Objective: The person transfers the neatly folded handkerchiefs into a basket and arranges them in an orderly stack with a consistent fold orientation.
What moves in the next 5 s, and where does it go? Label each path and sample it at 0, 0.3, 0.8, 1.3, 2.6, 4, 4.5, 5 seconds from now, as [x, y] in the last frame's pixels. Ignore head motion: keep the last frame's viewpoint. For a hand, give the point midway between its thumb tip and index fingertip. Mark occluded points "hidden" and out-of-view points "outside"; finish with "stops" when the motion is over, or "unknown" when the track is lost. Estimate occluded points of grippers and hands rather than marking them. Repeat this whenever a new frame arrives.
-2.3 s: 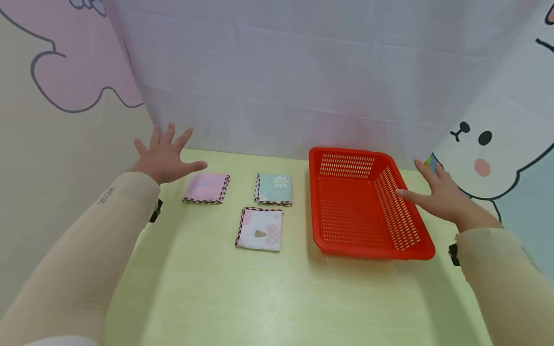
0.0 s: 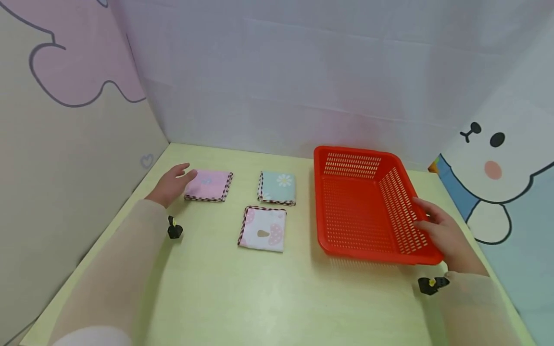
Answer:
pink folded handkerchief: [209, 185] [209, 185] [209, 185] [210, 185] [209, 183] [236, 176] [254, 176] [274, 180]
left hand: [191, 167] [193, 170] [195, 178] [199, 181] [197, 175] [226, 166] [241, 167] [262, 169]

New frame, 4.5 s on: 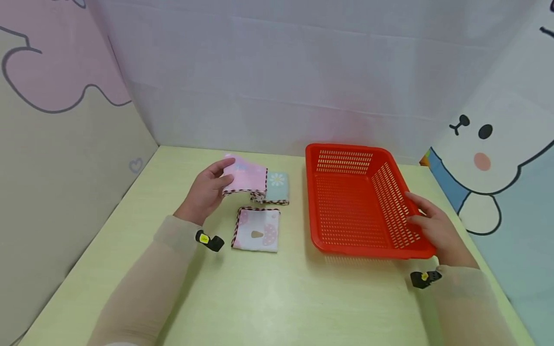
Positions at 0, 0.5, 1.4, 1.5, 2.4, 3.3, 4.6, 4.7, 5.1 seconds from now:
pink folded handkerchief: [245, 177] [266, 180] [305, 181] [310, 180] [342, 182] [357, 192] [370, 207] [369, 207] [365, 207]
left hand: [232, 168] [253, 170] [293, 169] [296, 169] [333, 170] [353, 181] [371, 197] stops

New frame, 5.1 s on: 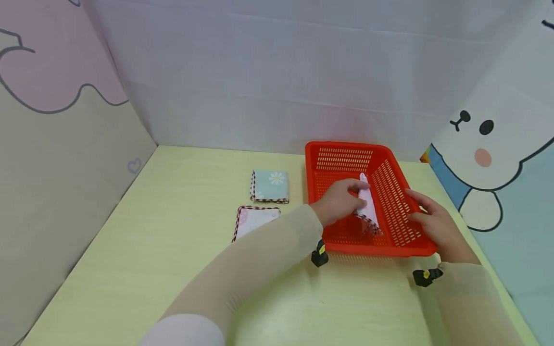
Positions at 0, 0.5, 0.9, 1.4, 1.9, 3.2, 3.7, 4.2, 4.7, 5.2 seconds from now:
pink folded handkerchief: [367, 206] [368, 224] stops
white patterned folded handkerchief: [254, 219] [254, 219] [254, 219] [254, 219] [254, 219] [254, 219] [254, 219] [254, 219] [257, 233] [257, 234]
left hand: [368, 195] [362, 191] [351, 182] [333, 184] [318, 194] [242, 206] [231, 213] [235, 213] [242, 215] [241, 220]

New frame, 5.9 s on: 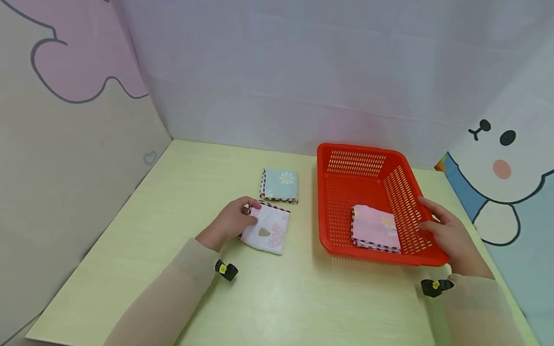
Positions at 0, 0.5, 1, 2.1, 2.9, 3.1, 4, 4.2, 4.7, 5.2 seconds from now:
white patterned folded handkerchief: [265, 228] [273, 226] [275, 229] [282, 223] [296, 216] [299, 208] [309, 189] [314, 188] [337, 182] [358, 178]
left hand: [257, 214] [261, 213] [266, 214] [269, 211] [277, 206] [279, 198] [293, 177] [300, 175] [320, 167] [339, 162]

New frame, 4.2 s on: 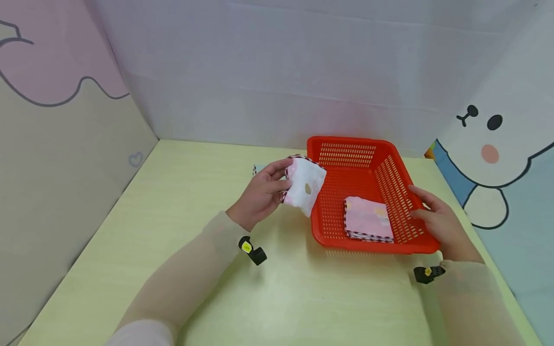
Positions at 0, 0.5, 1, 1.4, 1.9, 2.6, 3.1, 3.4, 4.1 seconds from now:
white patterned folded handkerchief: [303, 185] [327, 178] [346, 172] [352, 172] [361, 170] [365, 173] [375, 179] [378, 181] [376, 186]
left hand: [290, 171] [310, 162] [329, 156] [337, 155] [349, 154] [360, 160] [371, 161] [375, 163] [374, 167]

